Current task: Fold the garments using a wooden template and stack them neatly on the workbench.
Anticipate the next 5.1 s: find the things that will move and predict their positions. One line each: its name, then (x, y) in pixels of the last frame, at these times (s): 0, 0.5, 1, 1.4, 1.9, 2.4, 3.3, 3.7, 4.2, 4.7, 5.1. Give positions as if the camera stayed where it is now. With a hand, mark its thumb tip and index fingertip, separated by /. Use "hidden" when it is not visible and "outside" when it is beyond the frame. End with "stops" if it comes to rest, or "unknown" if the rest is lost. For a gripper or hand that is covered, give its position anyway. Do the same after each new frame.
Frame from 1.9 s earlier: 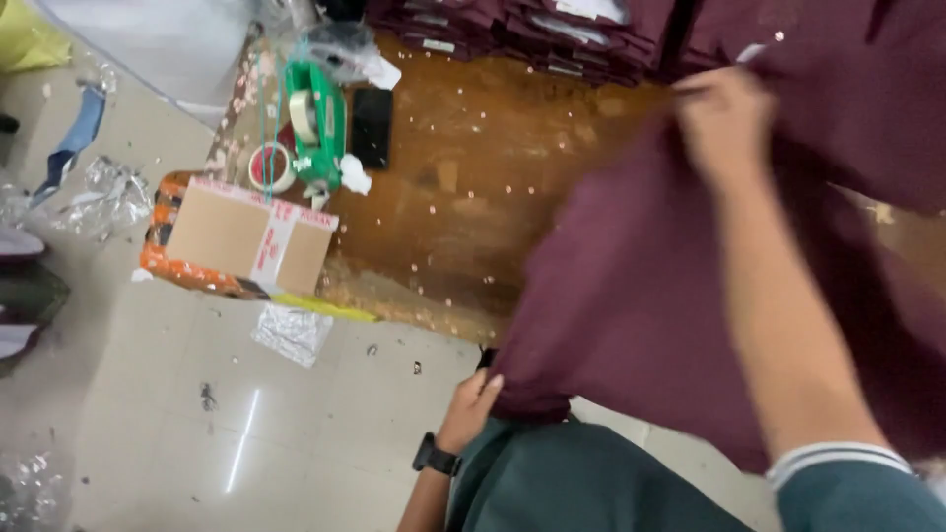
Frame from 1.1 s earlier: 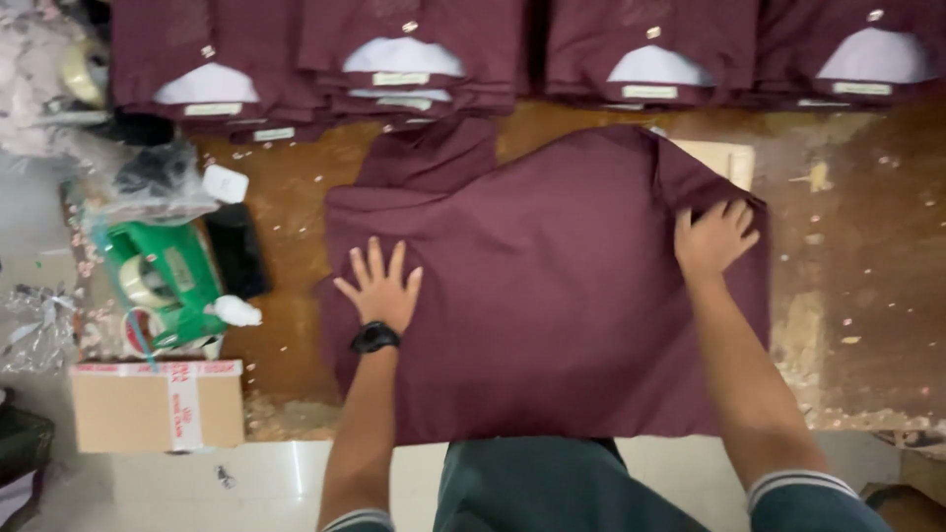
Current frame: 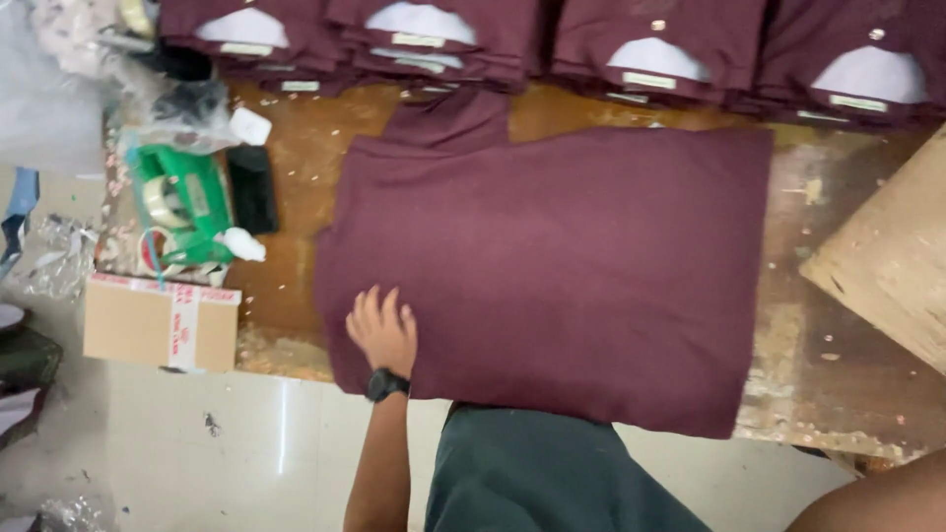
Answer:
maroon shirt: (547, 266) (547, 266) (547, 266) (557, 285) (573, 256) (555, 257) (533, 268) (529, 300) (527, 298) (543, 290) (527, 292)
wooden folding board: (894, 266) (395, 283) (320, 281) stops
left hand: (405, 308)/(396, 290) (302, 331)/(294, 312) (282, 364)/(265, 353) (382, 435)/(378, 418) (333, 288)/(331, 272) (448, 332)/(452, 305) (359, 208)/(353, 225) (349, 284)/(337, 279) (455, 326)/(454, 295) (470, 328)/(466, 302) (671, 310)/(682, 287)
right hand: (866, 300)/(838, 290) (476, 305)/(477, 296) (675, 447)/(700, 448) (643, 445)/(629, 417) (771, 372)/(766, 363) (577, 339)/(594, 313) (725, 223)/(727, 207) (710, 348)/(731, 327) (702, 364)/(680, 378) (774, 376)/(797, 388) (770, 293)/(780, 278)

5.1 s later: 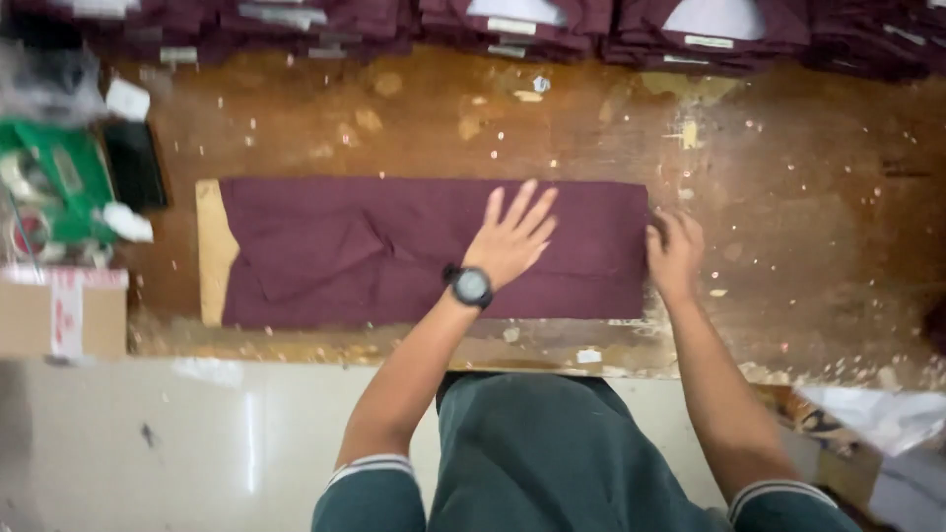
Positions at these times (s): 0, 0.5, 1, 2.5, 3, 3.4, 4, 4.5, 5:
maroon shirt: (436, 251) (427, 246) (425, 253) (304, 260) (296, 254) (276, 256) (342, 255) (351, 249) (356, 232)
wooden folding board: (214, 251) (214, 251) (214, 251) (214, 251) (211, 250) (310, 290) (420, 310) (420, 304) (485, 275)
left hand: (548, 243)/(555, 218) (597, 273)/(591, 236) (614, 336)/(619, 291) (283, 306)/(292, 308) (228, 314)/(237, 330) (261, 371)/(266, 368) (336, 339)/(330, 336) (326, 333)/(329, 329) (342, 311)/(339, 311)
right hand: (651, 226)/(659, 211) (616, 201)/(613, 175) (612, 205)/(608, 190) (233, 273)/(237, 266) (249, 204)/(260, 172) (337, 255)/(317, 196) (408, 225)/(412, 206) (460, 259)/(465, 247) (532, 296)/(532, 299)

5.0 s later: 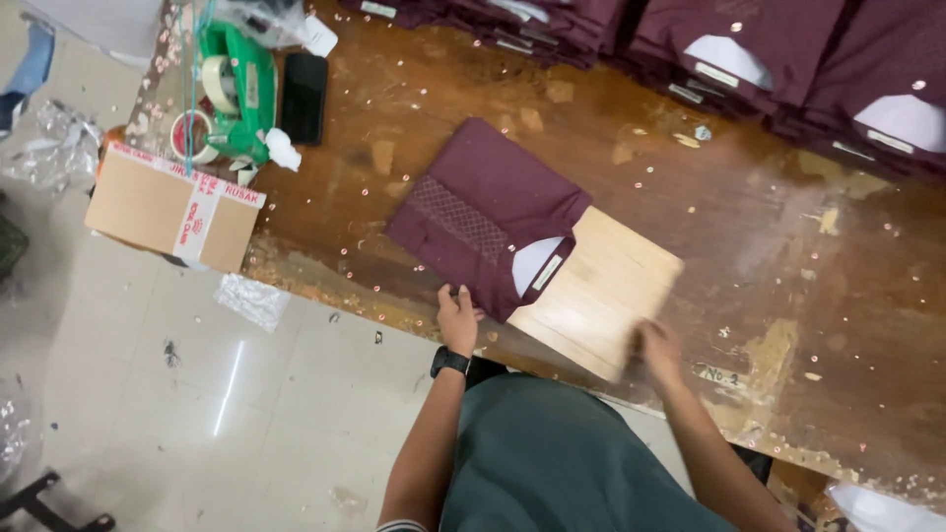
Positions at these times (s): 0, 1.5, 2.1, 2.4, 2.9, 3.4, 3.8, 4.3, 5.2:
maroon shirt: (488, 217) outside outside outside stops
wooden folding board: (596, 293) (706, 226) stops
maroon shirt: hidden hidden hidden hidden hidden outside outside outside (649, 479)
left hand: (463, 287)/(452, 285) outside (650, 33)/(650, 6) (553, 226)/(554, 201) (493, 422)/(474, 404) outside outside outside outside
right hand: (637, 325)/(632, 328) outside outside (644, 165)/(637, 169) (511, 361)/(496, 346) outside outside outside (803, 525)/(807, 519)

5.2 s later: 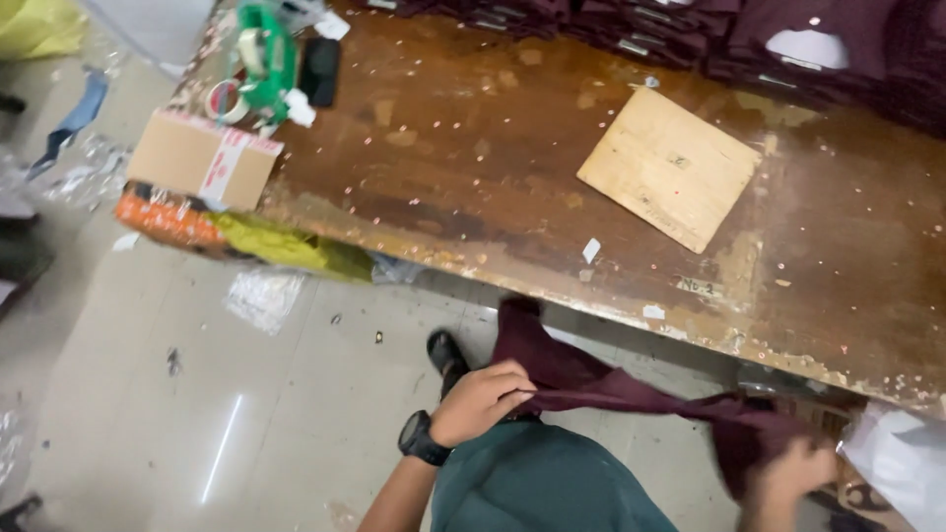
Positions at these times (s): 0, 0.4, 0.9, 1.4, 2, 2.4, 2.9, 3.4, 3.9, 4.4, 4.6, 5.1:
wooden folding board: (668, 167) (668, 167) (668, 167) (668, 167) (752, 177) (599, 175) (418, 171) (415, 154) stops
maroon shirt: (636, 392) (644, 223) (515, 156) (539, 168) (547, 181) (543, 181) (543, 181) (543, 181) (553, 193) (560, 175) (554, 172) (552, 170)
left hand: (529, 392)/(536, 393) (449, 269)/(455, 278) (377, 155)/(372, 142) (450, 113)/(445, 93) (586, 182)/(590, 158) (409, 181)/(406, 165) (319, 165)/(321, 166) (314, 175)/(310, 167) (363, 289)/(364, 287) (371, 138)/(363, 125) (401, 143)/(388, 127) (469, 194)/(476, 174)
right hand: (798, 443)/(800, 436) (661, 57)/(665, 41) (555, 173)/(571, 152) (707, 101)/(739, 83) (741, 219)/(751, 236) unknown

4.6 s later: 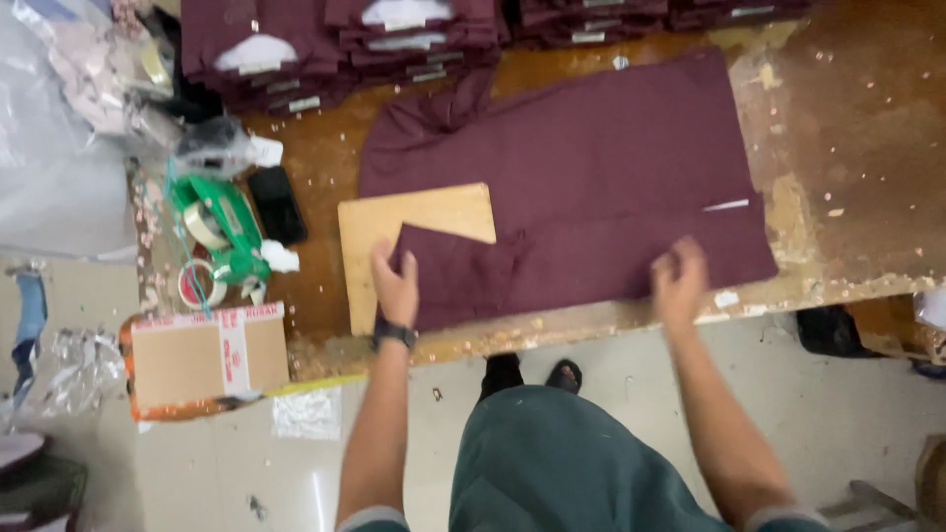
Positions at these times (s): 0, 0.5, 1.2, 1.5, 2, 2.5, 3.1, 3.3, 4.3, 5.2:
wooden folding board: (406, 222) (406, 222) (406, 222) (406, 222) (406, 222) (406, 222) (406, 222) (406, 222) (406, 222) (367, 267)
maroon shirt: (569, 199) (563, 194) (561, 196) (557, 223) (548, 237) (563, 242) (551, 240) (541, 244) (498, 251) (429, 263)
left hand: (414, 255)/(391, 242) (502, 269)/(497, 243) (408, 130)/(376, 128) (396, 229)/(396, 236) (412, 263)/(402, 247) (511, 263)/(506, 242) (703, 280)/(698, 249) (746, 289)/(742, 262) (651, 303)/(620, 275) (392, 332)/(397, 338)
right hand: (663, 262)/(677, 249) (660, 232)/(658, 203) (659, 86)/(660, 72) (732, 176)/(730, 160) (537, 222)/(536, 197) (559, 220)/(556, 192) (771, 162)/(784, 144) (729, 158)/(733, 139) (653, 224)/(640, 223) (393, 205)/(393, 185)

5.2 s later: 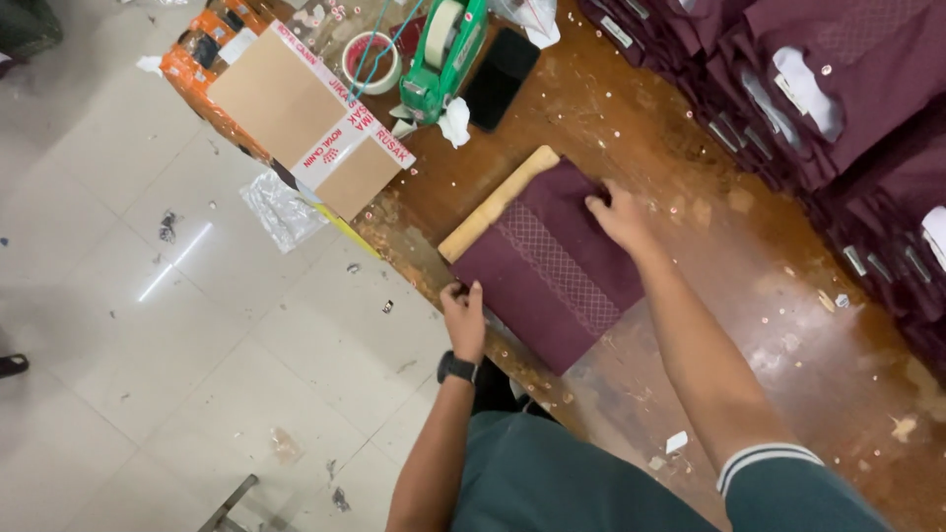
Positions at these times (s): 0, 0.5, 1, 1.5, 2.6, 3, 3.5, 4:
wooden folding board: (498, 204) (636, 337) (622, 346) (689, 383) (760, 386) stops
maroon shirt: (550, 263) (592, 271) (580, 277) (589, 279) (639, 299) outside outside outside
left hand: (471, 284)/(462, 286) (504, 367)/(506, 367) (558, 403)/(567, 388) (572, 390)/(557, 381) (614, 293)/(621, 264) outside (744, 284)/(762, 267) (544, 418)/(555, 394)
right hand: (584, 194)/(598, 175) (703, 282)/(706, 270) (638, 362)/(632, 357) (740, 438)/(733, 437) (708, 324)/(700, 313) outside (776, 402)/(786, 395) (611, 385)/(614, 361)

